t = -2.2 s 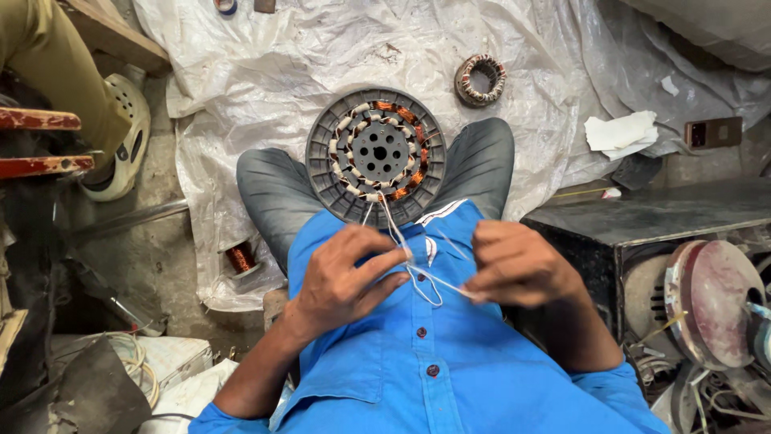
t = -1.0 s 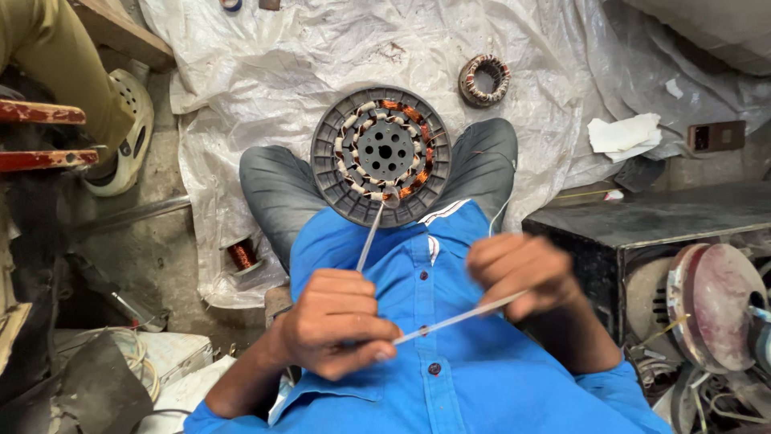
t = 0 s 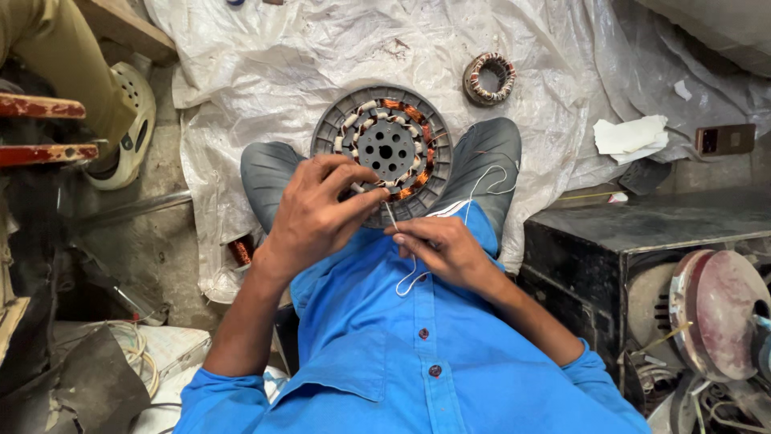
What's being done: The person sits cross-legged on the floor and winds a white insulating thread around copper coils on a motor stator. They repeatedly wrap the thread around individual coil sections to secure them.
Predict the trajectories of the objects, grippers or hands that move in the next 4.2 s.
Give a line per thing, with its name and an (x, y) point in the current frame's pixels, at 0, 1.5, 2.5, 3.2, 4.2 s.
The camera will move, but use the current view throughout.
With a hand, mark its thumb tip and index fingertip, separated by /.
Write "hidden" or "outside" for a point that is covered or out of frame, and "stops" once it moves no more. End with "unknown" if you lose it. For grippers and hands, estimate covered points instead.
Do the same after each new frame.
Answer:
white insulating thread: (412, 268) (433, 251) (415, 244) (423, 277) (423, 280)
left hand: (377, 213)/(386, 197) (407, 244)/(419, 231) (408, 234)/(401, 213) (395, 254)/(387, 250) (394, 235)/(389, 241)
right hand: (399, 239)/(387, 228) (453, 242)/(454, 231) (426, 221)/(426, 207) (432, 209)/(444, 201) (412, 210)/(421, 204)

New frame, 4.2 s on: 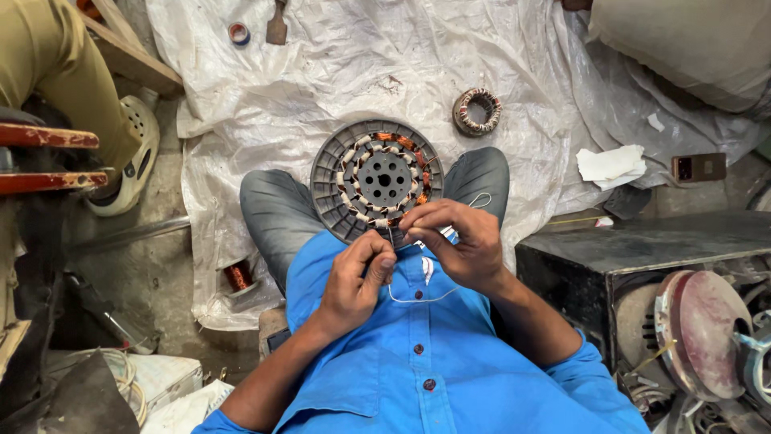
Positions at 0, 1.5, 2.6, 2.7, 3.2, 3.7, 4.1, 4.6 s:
white insulating thread: (422, 300) (421, 301) (445, 284) (446, 284) (433, 309) (443, 313) (439, 330) (400, 246)
left hand: (394, 257)/(388, 263) (387, 240)/(386, 231) (427, 316)/(423, 290) (420, 315)/(410, 296) (430, 319)/(422, 304) (413, 351)/(415, 334) (418, 347)/(421, 326) (439, 328)/(461, 315)
right hand: (411, 233)/(419, 227) (387, 204)/(391, 194) (641, 238)/(598, 244) (671, 164)/(658, 161) (452, 345)/(451, 313) (623, 147)/(631, 135) (570, 323)/(536, 307) (412, 253)/(406, 236)

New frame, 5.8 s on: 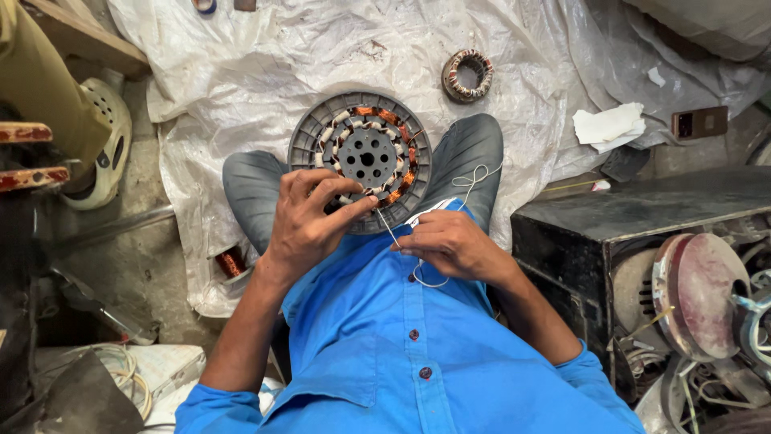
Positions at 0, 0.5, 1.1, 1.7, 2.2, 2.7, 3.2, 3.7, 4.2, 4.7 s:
white insulating thread: (418, 268) (433, 228) (441, 220) (473, 203) (461, 236) (458, 194) (425, 250) (475, 262) (482, 274) (420, 254)
left hand: (358, 213)/(375, 200) (401, 255)/(411, 245) (433, 269)/(429, 229) (435, 248)/(420, 213) (448, 265)/(448, 260) (450, 243)/(443, 212) (460, 280)/(465, 253) (458, 292)/(452, 282) (460, 287)/(469, 267) (397, 237)/(396, 222)
right hand: (407, 257)/(392, 247) (468, 214)/(455, 204) (460, 226)/(454, 210) (463, 298)/(449, 214) (492, 243)/(488, 157) (456, 285)/(439, 200) (587, 141)/(555, 108) (536, 157)/(513, 138) (614, 113)/(619, 84) (419, 234)/(417, 221)

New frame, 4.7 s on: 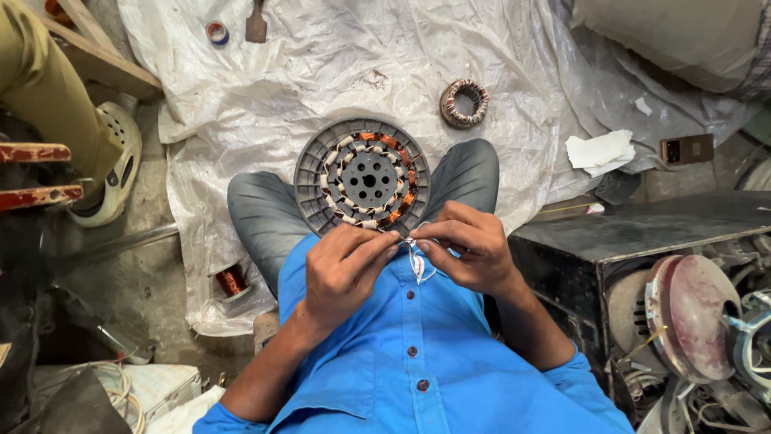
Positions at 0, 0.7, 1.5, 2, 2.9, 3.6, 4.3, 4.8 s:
white insulating thread: (418, 263) (419, 267) (412, 256) (413, 256) (412, 259) (416, 264) (435, 269) (418, 269)
left hand: (396, 247)/(394, 231) (388, 245)/(384, 234) (372, 236)/(370, 227) (357, 226)/(357, 225) (365, 230)/(355, 216) (379, 244)/(380, 234) (419, 300)/(409, 277) (417, 304)/(406, 294)
right hand: (416, 244)/(414, 231) (405, 251)/(400, 234) (416, 223)/(423, 214) (415, 214)/(425, 209) (403, 199)/(414, 199) (384, 199)/(387, 186) (639, 187)/(617, 181) (454, 316)/(436, 282)

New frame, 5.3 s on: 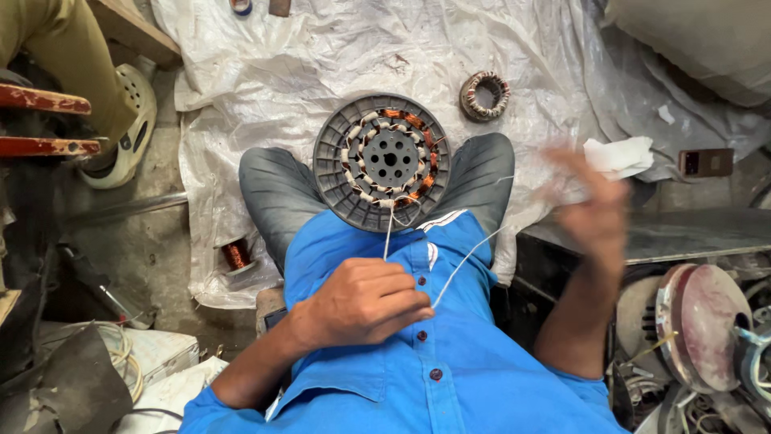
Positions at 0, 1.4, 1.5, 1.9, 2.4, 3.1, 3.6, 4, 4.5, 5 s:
white insulating thread: (453, 275) (424, 295) (424, 294) (426, 286) (423, 290) (387, 240) (386, 241) (391, 242) (441, 241) (437, 240)
left hand: (428, 314)/(419, 301) (380, 220)/(396, 210) (379, 219)/(394, 208) (379, 220)/(383, 198) (377, 217)/(390, 205) (381, 221)/(389, 200) (379, 220)/(390, 204) (381, 222)/(391, 208) (433, 273)/(447, 264) (424, 272)/(443, 261)
right hand: (543, 195)/(545, 168) (403, 254)/(394, 244) (403, 253)/(394, 241) (409, 254)/(395, 242) (398, 260)/(384, 251) (393, 264)/(379, 258) (390, 265)/(375, 256) (398, 271)/(385, 261) (479, 130)/(482, 133) (470, 131)/(470, 125)

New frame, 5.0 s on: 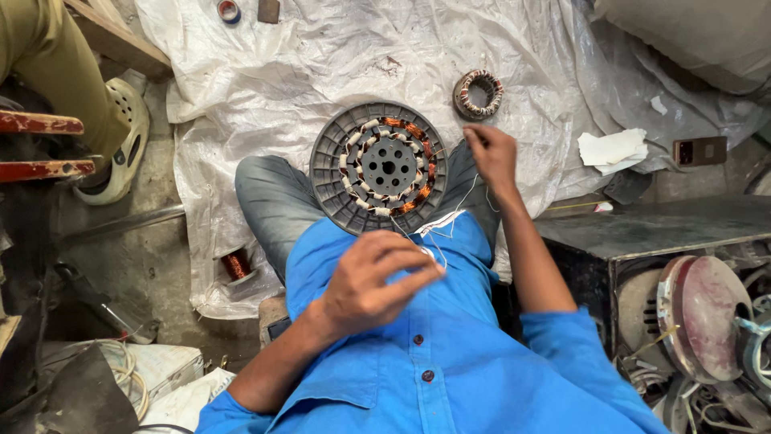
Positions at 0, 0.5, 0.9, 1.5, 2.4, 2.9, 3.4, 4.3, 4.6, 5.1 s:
white insulating thread: (436, 244) (475, 201) (465, 198) (466, 197) (426, 260) (426, 264) (427, 264) (457, 204) (419, 249) (461, 274)
left hand: (423, 278)/(442, 268) (398, 239)/(400, 223) (385, 237)/(378, 227) (381, 232)/(376, 225) (364, 225)/(361, 216) (375, 230)/(367, 208) (377, 226)/(373, 212) (369, 258)/(364, 254) (413, 282)/(408, 267) (454, 287)/(451, 265)
right hand: (467, 132)/(466, 126) (412, 237)/(408, 223) (396, 242)/(393, 230) (406, 238)/(407, 224) (412, 208)/(417, 205) (401, 199)/(401, 193) (387, 192)/(391, 184) (382, 278)/(377, 256) (457, 274)/(451, 270) (587, 239)/(562, 234)

